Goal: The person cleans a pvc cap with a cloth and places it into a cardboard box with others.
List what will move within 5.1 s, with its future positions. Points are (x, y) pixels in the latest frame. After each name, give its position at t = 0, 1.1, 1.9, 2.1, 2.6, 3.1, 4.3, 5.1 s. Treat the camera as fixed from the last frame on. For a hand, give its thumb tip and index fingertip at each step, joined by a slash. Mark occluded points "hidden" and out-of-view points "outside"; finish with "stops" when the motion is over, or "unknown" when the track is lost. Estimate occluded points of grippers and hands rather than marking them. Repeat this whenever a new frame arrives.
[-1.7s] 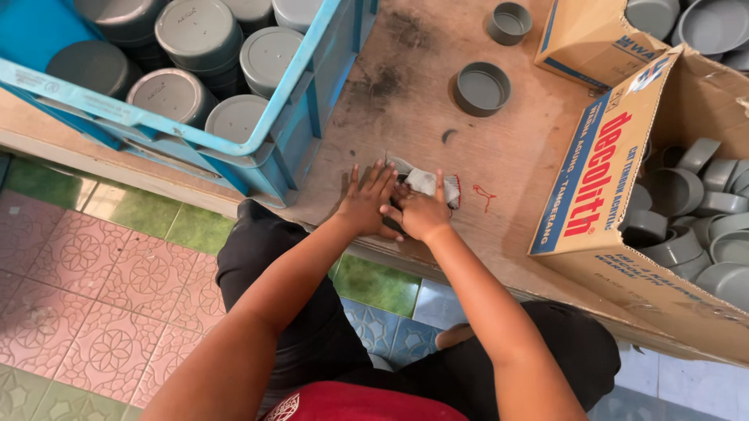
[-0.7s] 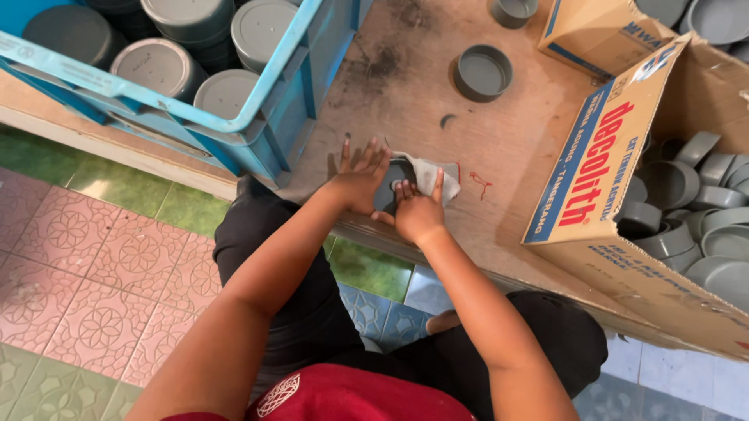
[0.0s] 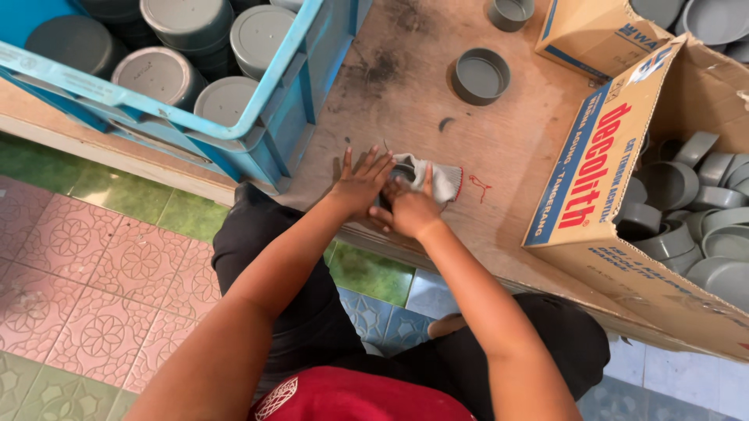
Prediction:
grey PVC cap: (396, 189) (395, 191) (398, 195) (398, 192) (403, 193) (397, 204) (402, 180) (411, 169)
white cloth glove rag: (433, 179) (433, 178) (437, 174) (435, 168) (441, 181) (441, 178) (459, 178) (459, 178)
left hand: (378, 222)/(392, 160) (385, 225)/(393, 159) (393, 231)/(395, 160) (395, 229)/(394, 159) (398, 231)/(393, 160) (389, 245)/(390, 168) (374, 212)/(403, 148) (425, 198)/(402, 128)
right hand: (368, 209)/(382, 185) (383, 222)/(404, 197) (405, 221)/(406, 184) (400, 204)/(406, 173) (431, 214)/(431, 191) (390, 223)/(409, 163) (389, 194)/(421, 141) (423, 145)/(423, 142)

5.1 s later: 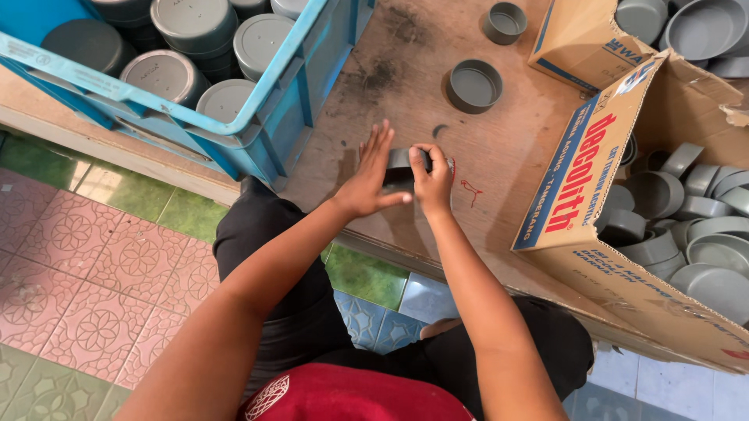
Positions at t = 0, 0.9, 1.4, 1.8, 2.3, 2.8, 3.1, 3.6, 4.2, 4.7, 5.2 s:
grey PVC cap: (401, 171) (374, 205) (383, 198) (386, 197) (383, 202) (382, 202) (383, 200) (381, 201) (383, 194) stops
white cloth glove rag: (449, 175) (449, 175) (418, 159) (410, 154) (399, 163) (397, 170) (402, 173) (408, 179) (407, 184) (412, 187) (418, 187)
left hand: (413, 198)/(393, 131) (385, 229)/(380, 176) (387, 229)/(379, 177) (390, 234)/(382, 175) (388, 232)/(378, 171) (381, 221)/(381, 172) (381, 218)/(380, 173) (382, 229)/(380, 172) (380, 222)/(379, 171) (377, 226)/(381, 171) (377, 224)/(377, 183)
right hand: (413, 148)/(414, 146) (361, 228)/(366, 198) (406, 196)/(407, 177) (414, 171)/(415, 163) (376, 214)/(384, 184) (361, 232)/(385, 187) (367, 222)/(386, 187) (367, 210)/(385, 180) (365, 228)/(385, 195) (361, 233)/(385, 196) (365, 221)/(387, 189)

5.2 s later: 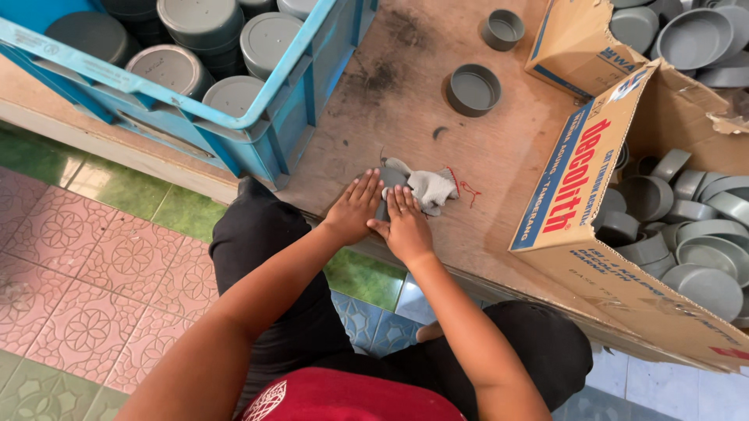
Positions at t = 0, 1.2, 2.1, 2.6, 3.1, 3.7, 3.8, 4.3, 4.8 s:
grey PVC cap: (386, 194) (374, 188) (374, 187) (376, 188) (376, 191) (378, 198) (376, 199) (373, 196) (370, 197)
left hand: (378, 225)/(379, 184) (383, 223)/(386, 195) (378, 219)/(383, 193) (374, 217)/(384, 198) (373, 223)/(384, 201) (377, 220)/(385, 198) (378, 220)/(384, 198) (382, 230)/(382, 210) (379, 232)/(380, 216)
right hand: (367, 222)/(390, 191) (378, 196)/(394, 171) (378, 194)/(391, 168) (378, 188)/(388, 164) (380, 191)/(390, 168) (377, 196)/(392, 175) (371, 197)/(386, 172) (383, 202)/(386, 180) (371, 197)/(377, 173)

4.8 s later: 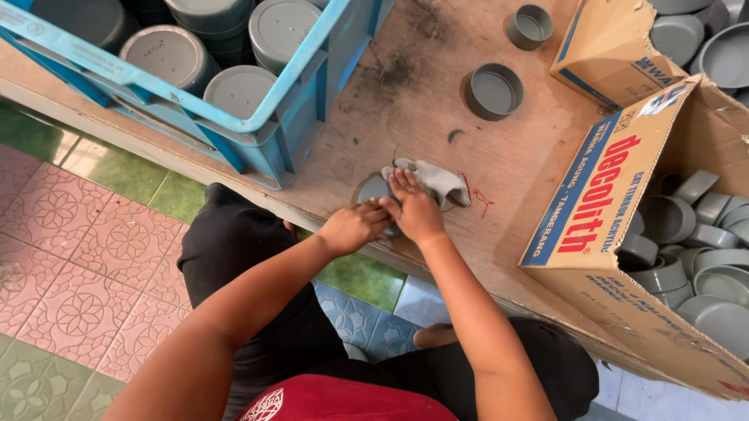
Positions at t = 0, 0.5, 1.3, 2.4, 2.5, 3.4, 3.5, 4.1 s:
white cloth glove rag: (439, 181) (420, 177) (428, 184) (436, 183) (430, 185) (430, 188) (430, 187) (424, 185)
left hand: (387, 238)/(389, 222) (387, 234)/(389, 233) (382, 240)/(384, 183) (384, 236)/(389, 178) (377, 235)/(389, 173) (387, 229)/(383, 178) (391, 235)/(383, 178) (385, 236)/(372, 171)
right hand: (380, 200)/(388, 175) (377, 207)/(374, 187) (390, 225)/(389, 201) (383, 216)/(397, 188) (377, 229)/(386, 198) (373, 232)/(387, 197) (380, 224)/(391, 193) (363, 222)/(375, 188)

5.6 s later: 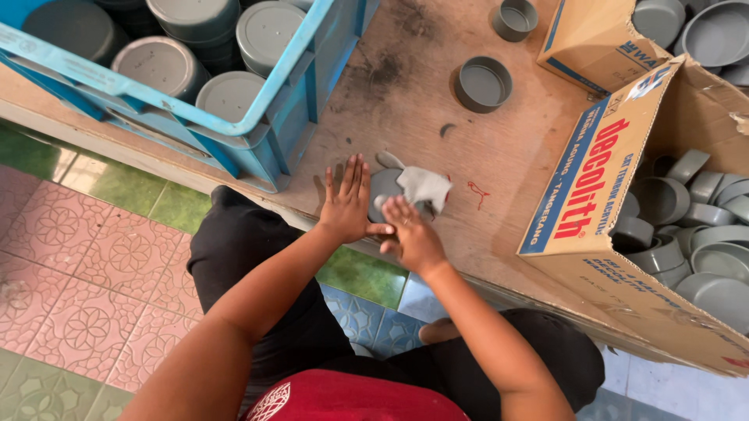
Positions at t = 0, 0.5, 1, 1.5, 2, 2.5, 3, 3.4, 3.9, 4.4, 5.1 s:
white cloth glove rag: (423, 185) (420, 186) (430, 172) (422, 192) (437, 182) (421, 180) (427, 191) (438, 173) (417, 177) (435, 178) (435, 177)
right hand: (376, 252)/(383, 207) (370, 247)/(372, 203) (379, 191)/(392, 168) (366, 246)/(374, 211) (395, 213)/(410, 187) (366, 216)/(375, 185) (382, 244)/(391, 210) (393, 188)/(410, 168) (358, 214)/(367, 191) (400, 218)/(405, 192) (397, 213)/(402, 189)

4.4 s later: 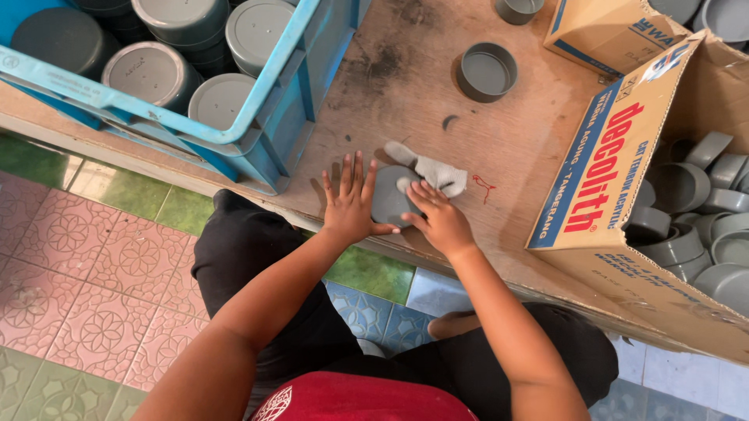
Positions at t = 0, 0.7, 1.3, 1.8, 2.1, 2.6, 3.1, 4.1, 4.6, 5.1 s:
white cloth glove rag: (437, 174) (436, 173) (430, 166) (434, 188) (423, 181) (440, 176) (424, 189) (425, 193) (435, 187) (439, 177)
left hand: (396, 234)/(372, 163) (394, 238)/(367, 163) (395, 239)/(368, 164) (394, 235)/(366, 163) (384, 223)/(362, 163) (398, 234)/(366, 164) (383, 233)/(365, 163) (386, 233)/(372, 163) (400, 235)/(368, 165) (396, 238)/(367, 165)
right hand: (401, 217)/(406, 190) (398, 212)/(402, 187) (380, 194)/(389, 168) (386, 237)/(399, 209) (367, 220)/(374, 195) (395, 204)/(408, 181) (371, 242)/(377, 211) (379, 243)/(381, 218) (396, 223)/(401, 202) (392, 205)/(407, 181)

